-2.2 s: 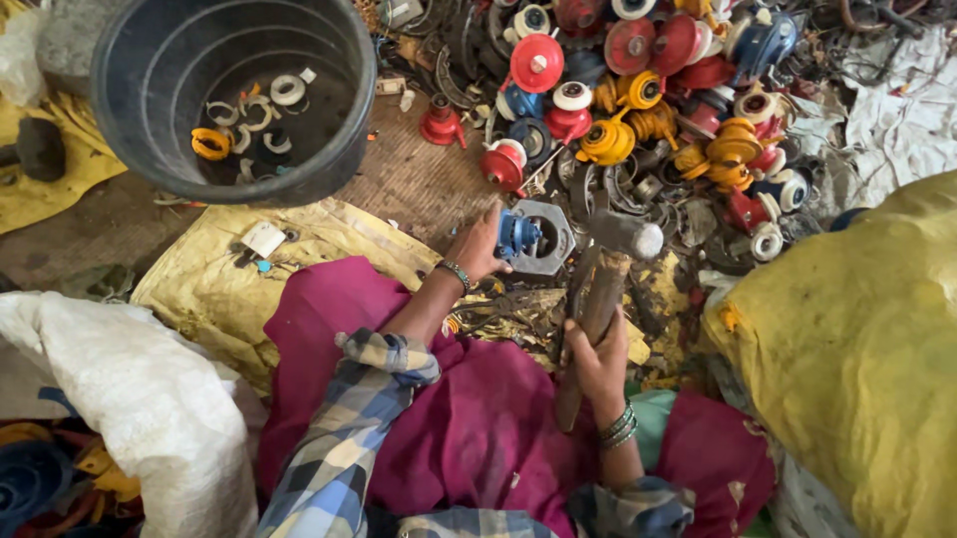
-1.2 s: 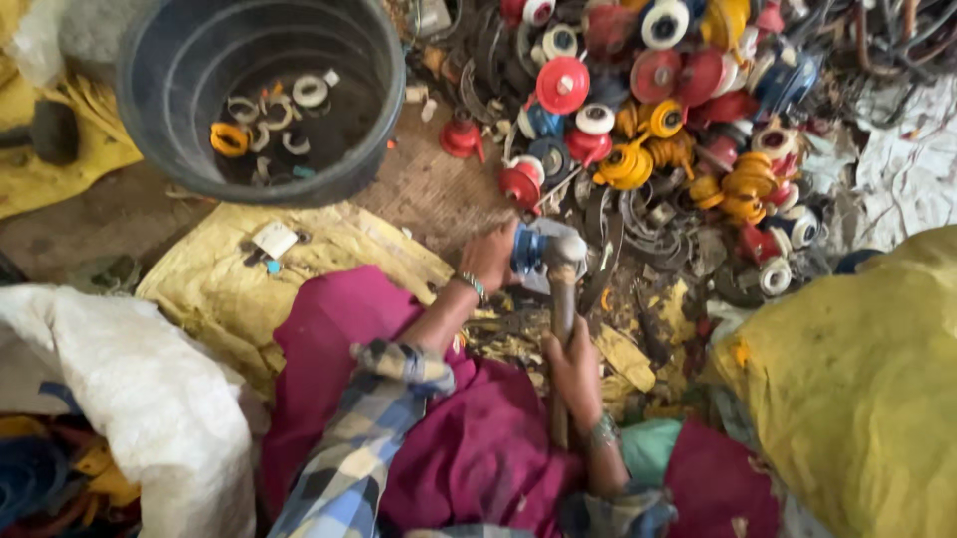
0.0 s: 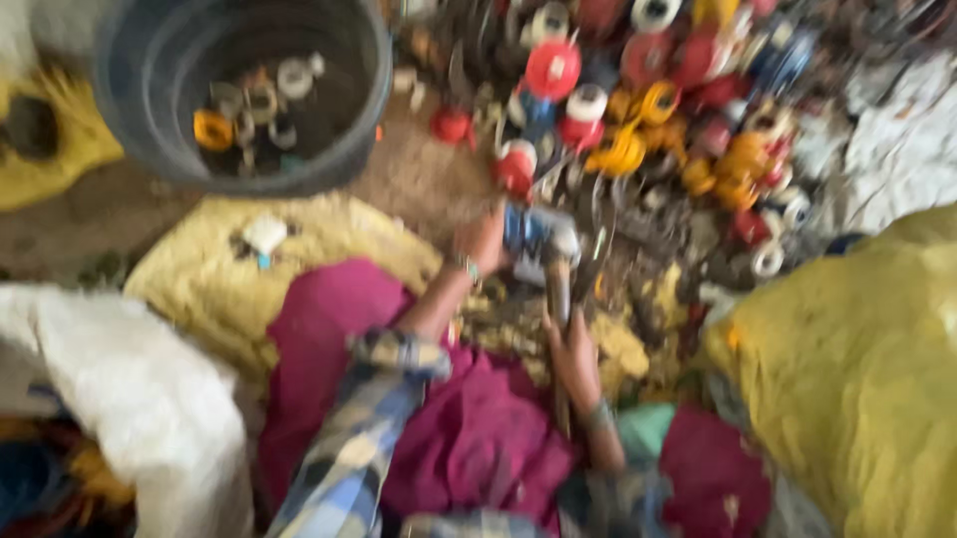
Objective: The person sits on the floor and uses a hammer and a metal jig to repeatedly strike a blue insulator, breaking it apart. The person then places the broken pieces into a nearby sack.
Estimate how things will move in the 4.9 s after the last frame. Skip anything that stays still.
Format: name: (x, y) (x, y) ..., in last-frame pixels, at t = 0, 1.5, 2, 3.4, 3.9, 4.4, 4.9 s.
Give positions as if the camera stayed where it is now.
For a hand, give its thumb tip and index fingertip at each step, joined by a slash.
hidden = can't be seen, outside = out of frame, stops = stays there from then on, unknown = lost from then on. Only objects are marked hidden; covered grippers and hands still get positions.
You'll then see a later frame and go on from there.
wooden-handled hammer: (559, 287) (568, 328) (564, 320) (578, 308) (610, 307) (850, 367) (738, 337)
blue insulator: (522, 229) (485, 268) (497, 244) (555, 253) (550, 261) stops
left hand: (513, 250)/(504, 203) (481, 298)/(482, 237) (503, 272)/(492, 218) (540, 261)/(547, 232) (528, 270)/(535, 234) (520, 268)/(528, 235) (517, 269)/(528, 233)
right hand: (548, 316)/(565, 306) (561, 339)/(558, 343) (554, 334)/(554, 337) (562, 340)/(584, 326) (587, 339)/(610, 321) (692, 371)/(718, 358) (673, 370)/(699, 354)

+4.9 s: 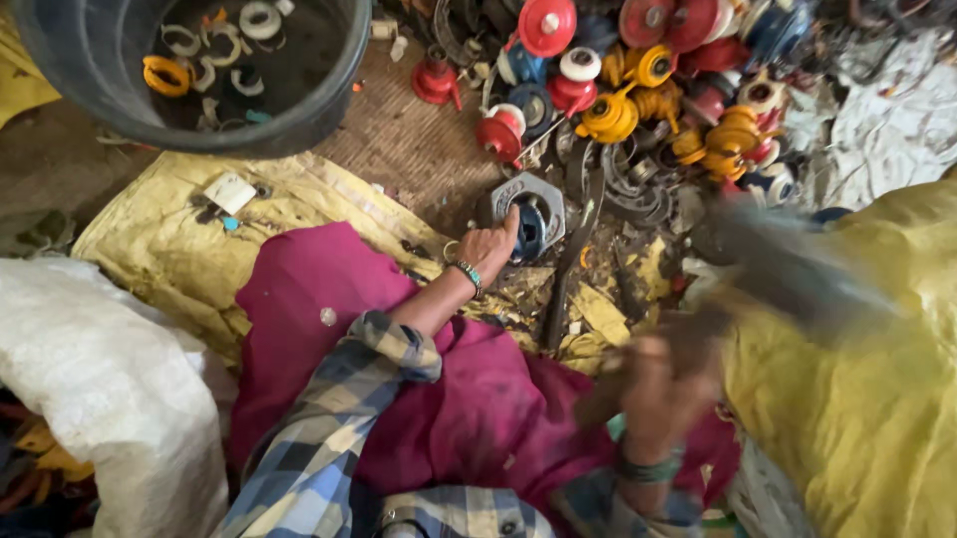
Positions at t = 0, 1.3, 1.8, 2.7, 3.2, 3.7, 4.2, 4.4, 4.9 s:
wooden-handled hammer: (718, 314) (773, 325) (553, 298) (545, 324) (541, 312) (551, 297) (562, 292) (603, 286) (574, 275)
blue insulator: (526, 232) (525, 229) (523, 201) (522, 237) (506, 216) (494, 218) (515, 217) (525, 219) (532, 221)
left hand: (499, 238)/(512, 202) (494, 242)/(505, 204) (491, 231)/(507, 196) (534, 254)/(543, 214) (516, 214)/(488, 193) (481, 189)/(471, 209) (506, 193)/(489, 221) (515, 200)/(500, 223) (522, 206)/(510, 226)
right hand: (653, 345)/(678, 329) (705, 356)/(731, 343) (537, 321)/(545, 314) (532, 337)/(529, 338) (528, 321)/(525, 324) (538, 305)/(537, 310) (547, 309)/(552, 301) (575, 319)/(591, 303) (560, 310)/(582, 293)

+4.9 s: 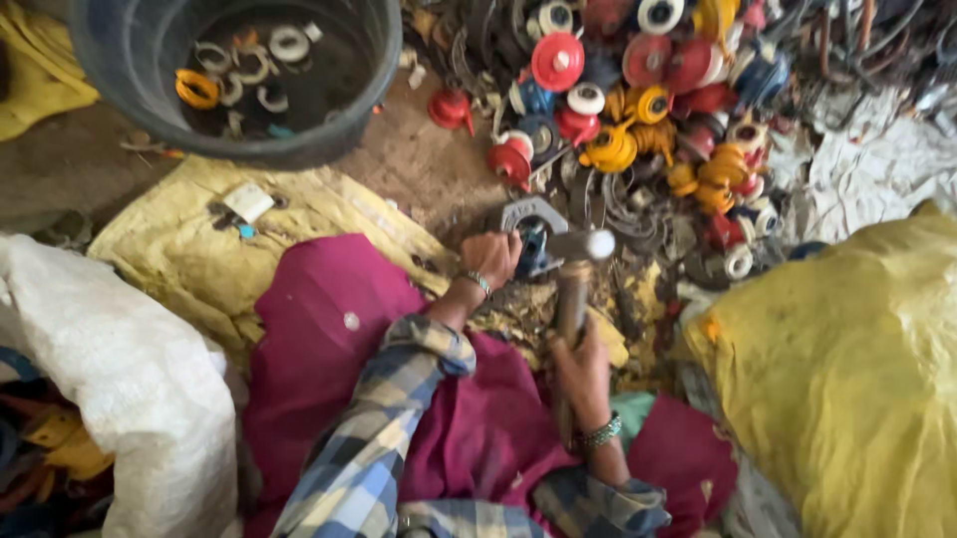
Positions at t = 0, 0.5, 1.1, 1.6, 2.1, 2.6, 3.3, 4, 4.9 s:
wooden-handled hammer: (571, 299) (566, 308) (633, 320) (836, 409) (725, 337) (590, 313) (570, 326) (580, 363) (572, 368)
blue insulator: (529, 247) (532, 259) (534, 268) (534, 267) (534, 262) (529, 248) (523, 234) (521, 242) (515, 269)
left hand: (521, 232)/(507, 251) (522, 244)/(509, 263) (526, 249)/(512, 267) (525, 255)/(508, 273) (528, 249)/(511, 266) (523, 230)/(508, 251) (515, 237)/(504, 251) (536, 264)/(513, 211) (507, 299)/(527, 229)
right hand: (558, 332)/(579, 317) (570, 337)/(595, 327) (596, 338)/(614, 329) (710, 383)/(729, 375) (661, 373)/(670, 365) (578, 347)/(596, 333) (564, 346)/(575, 345) (581, 371)/(570, 372) (570, 378)/(565, 380)

